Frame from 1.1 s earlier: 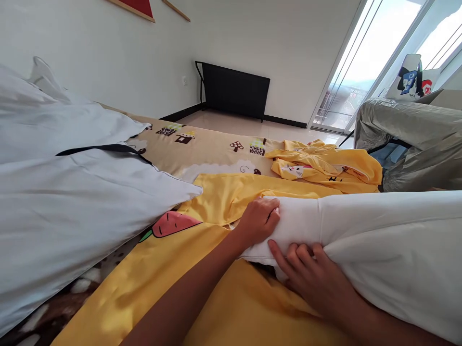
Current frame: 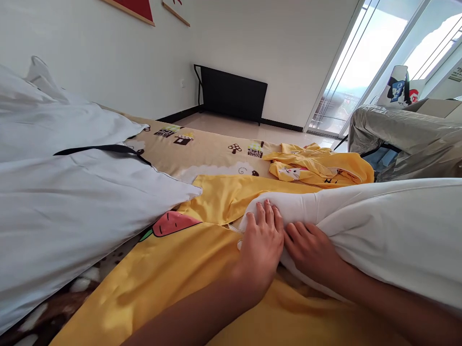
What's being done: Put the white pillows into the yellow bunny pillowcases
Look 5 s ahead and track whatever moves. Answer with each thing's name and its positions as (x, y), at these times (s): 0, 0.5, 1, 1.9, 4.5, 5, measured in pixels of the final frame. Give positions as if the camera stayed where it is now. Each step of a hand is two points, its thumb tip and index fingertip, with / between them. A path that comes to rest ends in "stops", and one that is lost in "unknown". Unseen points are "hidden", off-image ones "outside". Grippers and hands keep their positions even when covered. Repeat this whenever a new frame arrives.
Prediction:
white pillow with navy band: (379, 238) (373, 229) (376, 232) (386, 220) (369, 236) (386, 236)
white pillow with dark stripe: (76, 219) (76, 219) (76, 219) (76, 219) hidden outside
left hand: (273, 229)/(275, 208) (277, 221)/(277, 207) (272, 231)/(268, 232) (277, 220)/(282, 202) unknown
right hand: (293, 239)/(289, 240) (288, 247)/(292, 239) (292, 264)/(291, 254) (304, 231)/(293, 202) (302, 228)/(285, 219) (299, 227)/(281, 211)

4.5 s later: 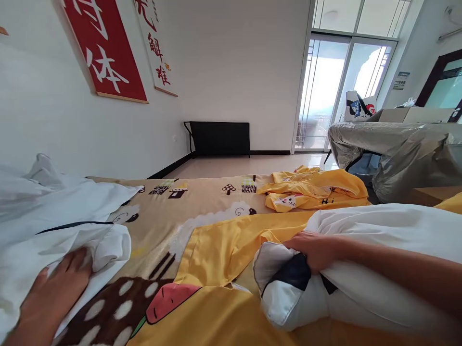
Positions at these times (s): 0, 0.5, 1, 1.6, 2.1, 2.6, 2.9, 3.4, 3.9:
white pillow with navy band: (379, 264) (396, 260) (458, 286) (418, 283) (421, 284) (416, 278) (418, 278) (414, 271) (431, 280)
yellow pillowcase with carrot print: (231, 293) (231, 293) (259, 342) outside (256, 344) outside outside outside outside
right hand: (311, 270)/(292, 261) (307, 269)/(285, 254) (331, 262)/(303, 238) (303, 287)/(278, 261) (302, 287)/(278, 262) (301, 286)/(273, 254) (300, 284)/(278, 261) (296, 275)/(277, 257) (296, 284)/(289, 274)

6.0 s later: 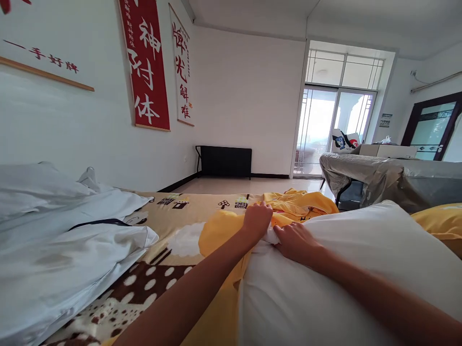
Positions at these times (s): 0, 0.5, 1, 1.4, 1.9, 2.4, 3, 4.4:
white pillow with navy band: (354, 274) (353, 266) (353, 259) (353, 255) (355, 251) (339, 262) (322, 266) (301, 241)
yellow pillowcase with carrot print: (220, 269) (250, 215) (264, 198) (261, 252) (269, 273) (258, 263) (242, 258) (226, 249)
left hand: (265, 213)/(267, 213) (280, 230)/(288, 221) (253, 257)/(244, 261) (257, 244)/(255, 242) (258, 248)/(256, 251) (264, 217)/(261, 228) (268, 238)/(266, 246) (247, 265)/(234, 278)

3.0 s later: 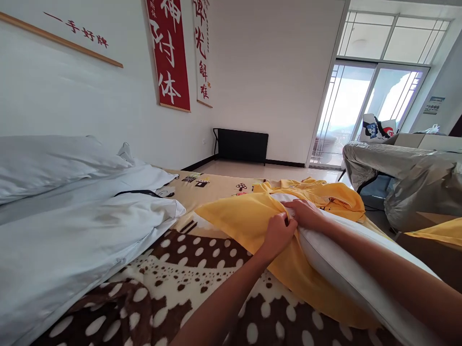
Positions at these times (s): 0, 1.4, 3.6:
white pillow with navy band: (350, 255) (325, 228) (312, 221)
yellow pillowcase with carrot print: (267, 235) (249, 225) (250, 235)
left hand: (294, 220)/(292, 228) (270, 243)/(257, 252) (232, 200)/(235, 205)
right hand: (289, 218)/(279, 207) (282, 229)/(279, 230) (260, 207)/(256, 208)

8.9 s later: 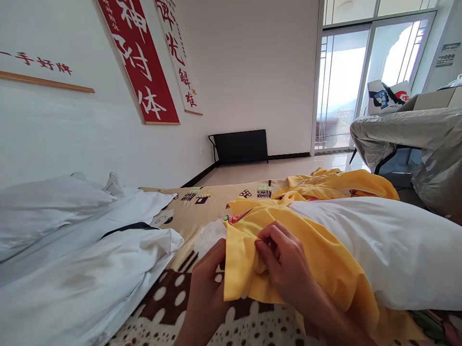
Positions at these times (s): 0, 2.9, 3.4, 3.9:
left hand: (240, 271)/(246, 255) (218, 242)/(219, 237) (220, 247)/(224, 237) (230, 252)/(230, 256)
right hand: (260, 242)/(261, 251) (235, 274)/(237, 268) (246, 260)/(248, 269) (254, 251)/(258, 259)

